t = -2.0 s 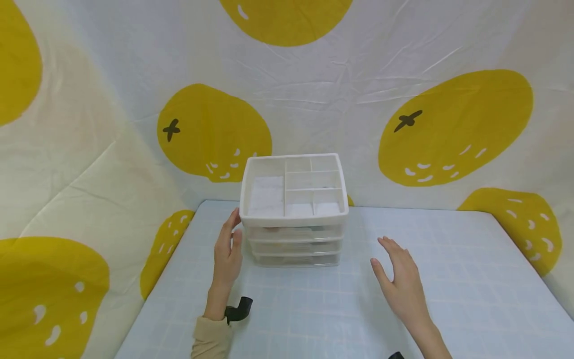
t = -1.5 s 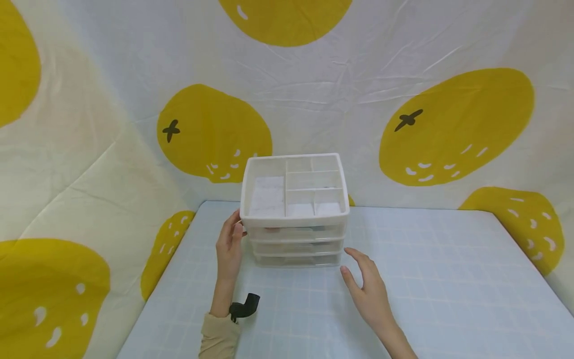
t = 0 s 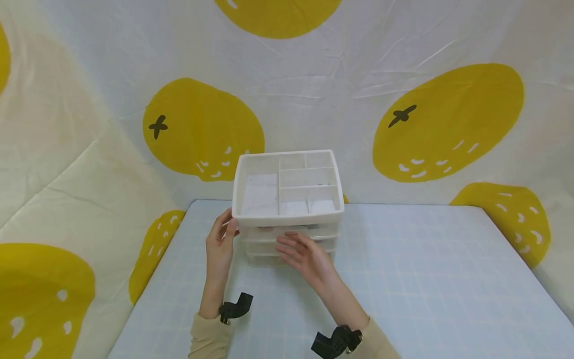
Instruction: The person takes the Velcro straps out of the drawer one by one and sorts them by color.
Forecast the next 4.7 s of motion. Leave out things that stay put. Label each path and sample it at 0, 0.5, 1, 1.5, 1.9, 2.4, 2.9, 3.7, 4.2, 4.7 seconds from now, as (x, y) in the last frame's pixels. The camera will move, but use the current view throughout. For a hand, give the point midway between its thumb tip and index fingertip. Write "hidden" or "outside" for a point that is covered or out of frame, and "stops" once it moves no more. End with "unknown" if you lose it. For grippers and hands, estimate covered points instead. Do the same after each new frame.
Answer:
clear plastic drawer: (289, 231) (288, 230) (288, 230) (287, 232) (286, 235) (286, 240) (287, 246) (285, 250) (286, 254) (286, 258)
right hand: (291, 235) (289, 233) (290, 233) (290, 238) (289, 244) (291, 253) (292, 262) (291, 275) (289, 281) (288, 287)

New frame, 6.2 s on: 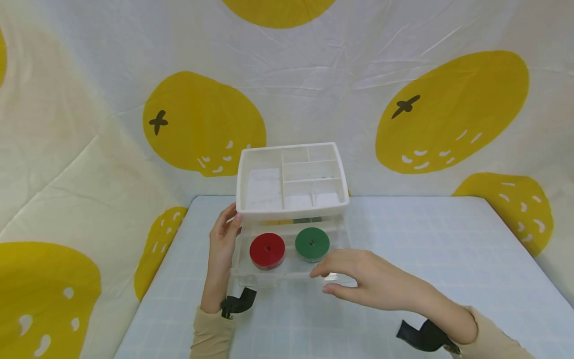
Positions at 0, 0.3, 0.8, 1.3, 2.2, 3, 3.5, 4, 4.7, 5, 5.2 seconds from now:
green Velcro strap roll: (312, 243) (312, 243) (311, 245) (311, 245) (312, 243) (333, 241) (364, 235) (382, 228) (380, 224) (379, 221) (375, 220)
right hand: (317, 287) (314, 264) (308, 255) (304, 254) (303, 254) (323, 250) (355, 241) (375, 232) (373, 225) (372, 222) (370, 220)

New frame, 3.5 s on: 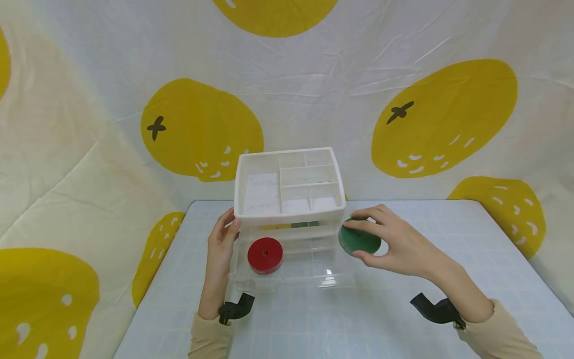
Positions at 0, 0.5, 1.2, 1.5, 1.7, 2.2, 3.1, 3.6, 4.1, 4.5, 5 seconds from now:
green Velcro strap roll: (360, 237) (378, 231) (376, 227) (375, 225) (372, 224) stops
right hand: (352, 244) (372, 235) (370, 228) (369, 225) (366, 223) (366, 222) (365, 225) (366, 224) (366, 226) (364, 230) (357, 231)

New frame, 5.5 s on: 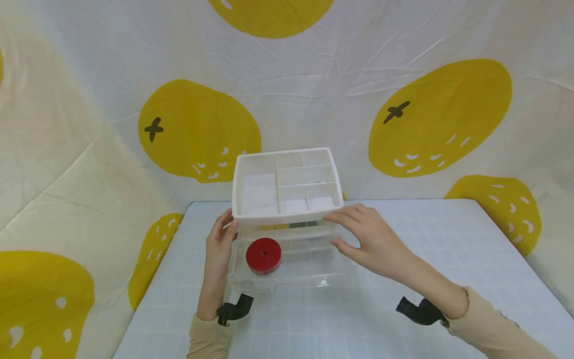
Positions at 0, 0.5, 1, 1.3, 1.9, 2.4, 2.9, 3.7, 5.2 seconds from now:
red Velcro strap roll: (264, 255) (264, 255) (264, 255) (264, 255) (263, 257) (264, 257) (273, 255) (290, 243) (364, 242)
right hand: (327, 233) (299, 243) (275, 253) (267, 255) (259, 264) (256, 266) (265, 263) (285, 253) (360, 250)

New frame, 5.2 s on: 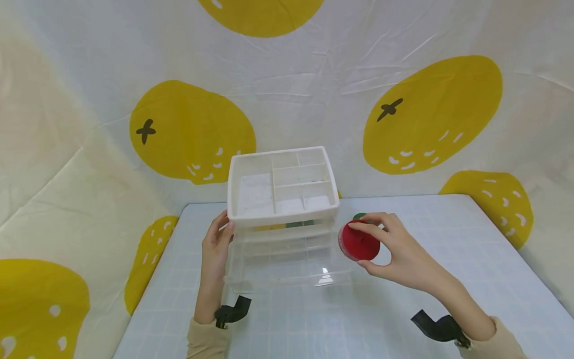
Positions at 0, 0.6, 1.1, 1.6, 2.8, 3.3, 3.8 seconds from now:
red Velcro strap roll: (360, 240) (376, 244) (375, 245) (372, 247) stops
right hand: (356, 249) (375, 249) (373, 249) (368, 248) (367, 251) (365, 257) (353, 276)

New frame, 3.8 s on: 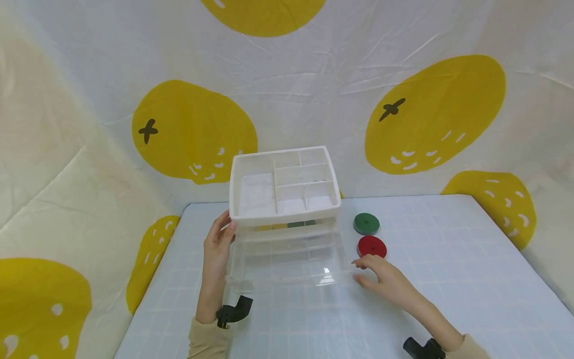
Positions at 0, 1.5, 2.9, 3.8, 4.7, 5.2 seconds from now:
clear plastic drawer: (287, 254) (287, 254) (287, 252) (286, 243) (285, 234) (285, 229)
right hand: (355, 276) (288, 296) (286, 282) (288, 264) (284, 244) (283, 237)

